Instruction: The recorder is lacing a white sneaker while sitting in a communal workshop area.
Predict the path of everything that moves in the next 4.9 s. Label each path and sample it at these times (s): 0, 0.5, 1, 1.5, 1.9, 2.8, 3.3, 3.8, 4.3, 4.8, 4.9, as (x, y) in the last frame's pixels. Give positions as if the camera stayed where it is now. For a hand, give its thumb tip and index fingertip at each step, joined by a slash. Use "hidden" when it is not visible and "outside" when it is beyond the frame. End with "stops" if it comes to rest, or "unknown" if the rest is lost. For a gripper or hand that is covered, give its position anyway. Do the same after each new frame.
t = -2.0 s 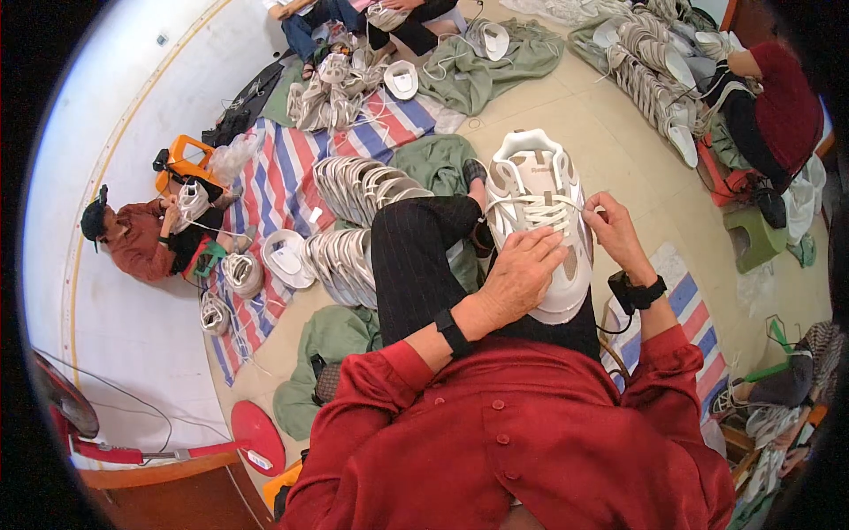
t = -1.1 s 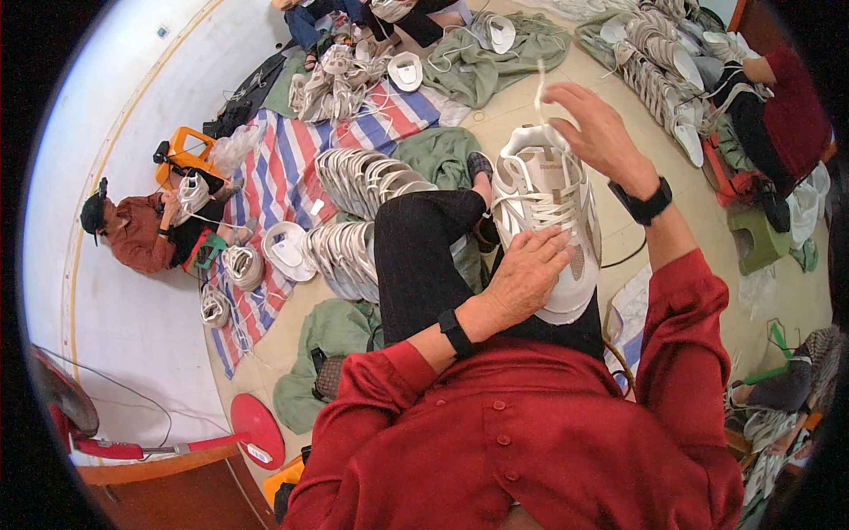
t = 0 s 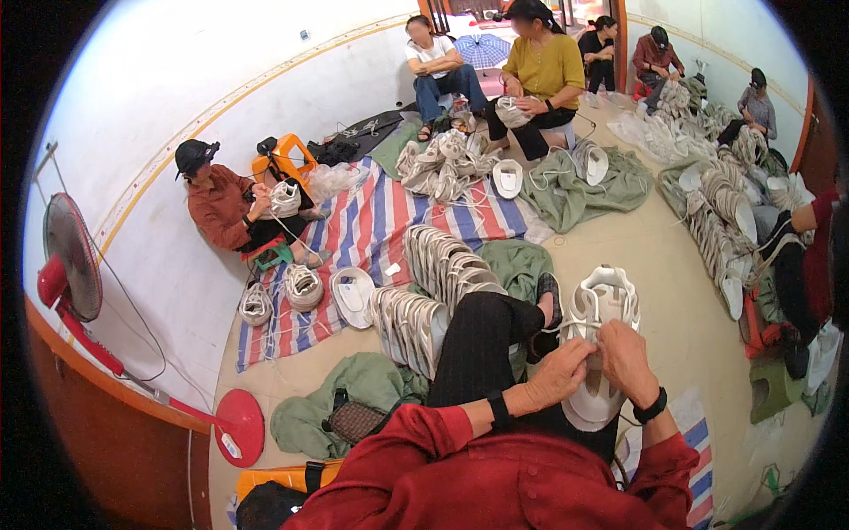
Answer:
white shoelace: (589, 333) (594, 328) (599, 328) (599, 338) (599, 338) (595, 348) (584, 354) (581, 362) (590, 350) (593, 354) (587, 360)
left hand: (581, 365)/(592, 351) (583, 361)/(593, 346) (586, 359)/(592, 350) (594, 342)/(591, 347) (594, 344)/(585, 351) (568, 382)/(563, 383) (577, 363)/(565, 366) (500, 449)/(487, 443) (581, 346)/(579, 335) (541, 398)/(533, 399) (515, 425)/(505, 425)
right hand: (603, 345)/(607, 340) (603, 354)/(606, 347) (607, 351)/(610, 346) (595, 397)/(592, 378) (591, 393)/(589, 366) (586, 379)/(592, 381) (557, 422)/(561, 419) (633, 338)/(631, 330) (624, 341)/(622, 333) stops

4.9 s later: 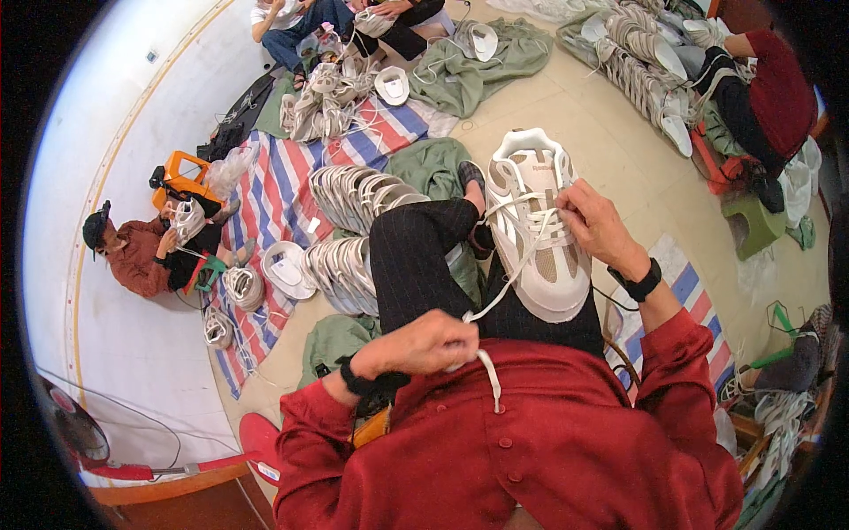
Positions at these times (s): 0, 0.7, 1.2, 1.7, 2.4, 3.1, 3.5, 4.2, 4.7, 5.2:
white shoelace: (529, 246) (537, 214) (530, 208) (558, 218) (546, 214) (563, 225) (568, 222) (537, 218) (546, 214) (544, 209)
left hand: (475, 349)/(465, 352) (535, 273)/(547, 258) (557, 266)/(564, 243) (559, 265)/(568, 244) (557, 267)/(566, 243) (554, 266)/(565, 240) (554, 267)/(566, 239) (553, 268)/(563, 244) (559, 264)/(567, 239) (560, 268)/(569, 238)
right hand: (566, 213)/(567, 205) (567, 206)/(564, 200) (566, 229)/(564, 215) (634, 262)/(635, 258) (602, 218)/(605, 204) (633, 335)/(638, 334) (701, 211)/(699, 200) (574, 225)/(574, 213) (581, 207)/(582, 201) (579, 149)/(575, 128)

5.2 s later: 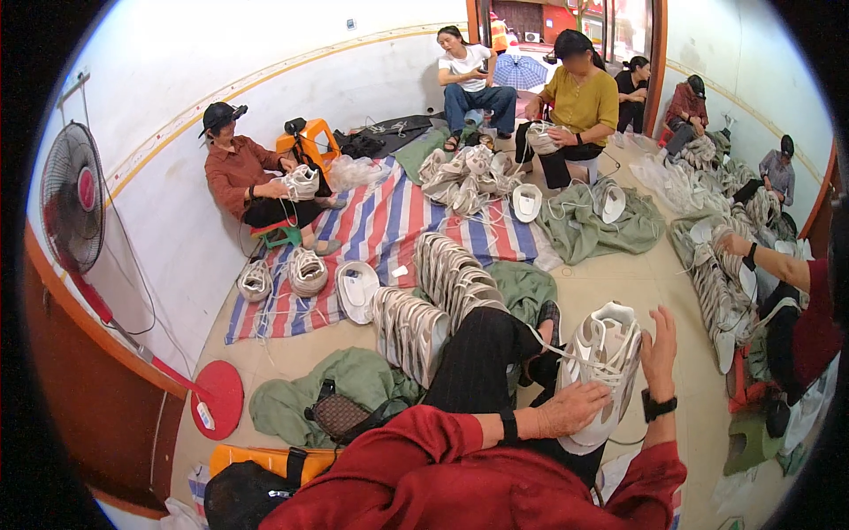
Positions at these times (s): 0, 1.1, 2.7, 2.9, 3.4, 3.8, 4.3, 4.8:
white shoelace: (602, 367) (596, 368) (612, 388) (629, 410) (624, 410) (609, 382) (603, 372) (603, 371)
right hand: (649, 334)/(654, 317) (623, 378)/(625, 371) (674, 484)/(666, 490) (656, 483)/(657, 485) (680, 487)/(680, 485) (645, 451)/(653, 439) (612, 386)/(615, 385) (609, 382)/(614, 380)

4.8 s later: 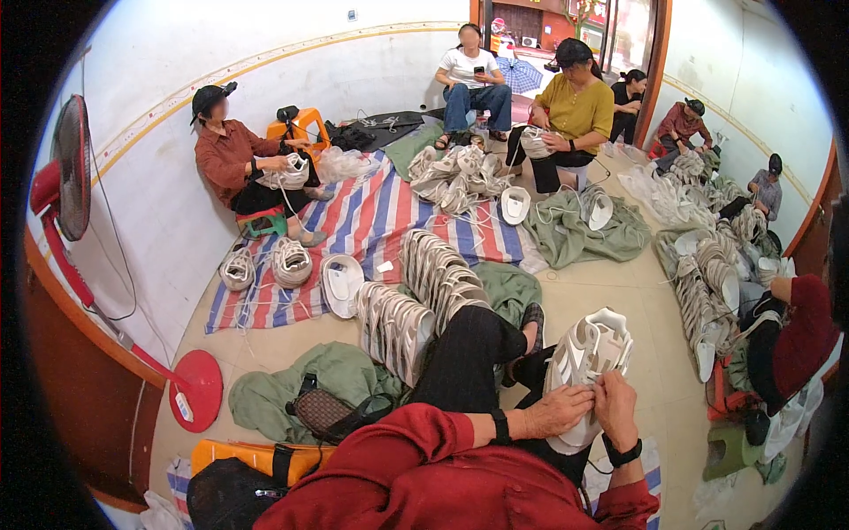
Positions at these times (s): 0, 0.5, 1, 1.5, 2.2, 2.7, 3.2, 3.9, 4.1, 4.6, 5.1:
white shoelace: (592, 375) (588, 376) (588, 376) (587, 381) (599, 414) (555, 473) (568, 463) (590, 385) (590, 390) (585, 386) (589, 395)
left hand: (577, 419)/(591, 403) (574, 414)/(583, 405) (573, 417)/(587, 404) (575, 414)/(585, 404) (575, 404)/(584, 390) (490, 436)/(488, 431) (414, 452)/(402, 445) (536, 336)/(547, 327) (565, 385)/(577, 377) (575, 391)/(580, 379) (576, 393)/(578, 381)
right hand: (598, 386)/(602, 385) (601, 386)/(601, 385) (597, 387)/(601, 380) (593, 398)/(600, 394) outside/(585, 500) (583, 501)/(578, 500) (642, 454)/(630, 464) (705, 383)/(710, 372) (629, 407)/(625, 405) (599, 391)/(601, 385) (594, 426)/(601, 423)

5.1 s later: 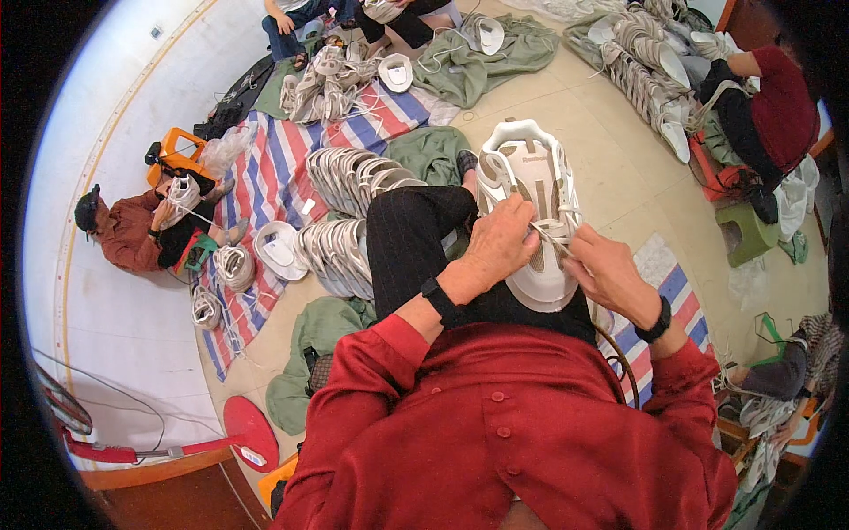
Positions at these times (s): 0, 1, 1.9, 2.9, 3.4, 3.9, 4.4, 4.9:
white shoelace: (550, 229) (598, 241) (562, 230) (551, 225) (556, 209) (524, 208) (540, 222) (536, 210)
left hand: (535, 233)/(530, 219) (533, 232)/(529, 217) (534, 229)/(531, 211) (526, 240)/(531, 217) (525, 225)/(532, 206) (513, 223)/(513, 216) (521, 234)/(517, 221) (531, 233)/(530, 215)
right hand: (575, 264)/(582, 258) (727, 292)/(716, 305) (830, 291)/(828, 272) (574, 218)/(578, 220) (595, 111)/(591, 104) (545, 206)/(536, 198) (564, 221)/(559, 216) (539, 212)/(547, 207)

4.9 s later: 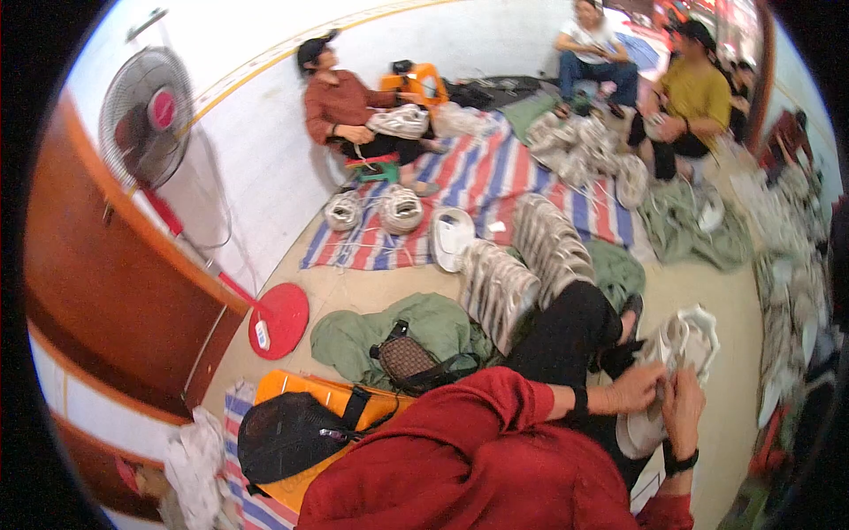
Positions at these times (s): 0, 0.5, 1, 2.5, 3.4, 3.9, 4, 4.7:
white shoelace: (667, 378) (674, 379) (673, 380) (665, 394) (637, 443) (609, 458) (609, 457) (647, 446)
left hand: (650, 390)/(660, 378) (653, 386)/(660, 374) (654, 382)/(657, 376) (634, 438)/(633, 433) (574, 393)/(573, 386) (506, 414)/(493, 402) (506, 415)/(494, 404) (493, 413)/(475, 420)
right hand: (669, 381)/(676, 381) (674, 400)/(678, 400) (663, 399)/(662, 393) (650, 413)/(651, 416) (668, 479)/(665, 486) (653, 481)/(658, 486) (661, 481)/(666, 485) (681, 452)/(683, 457)

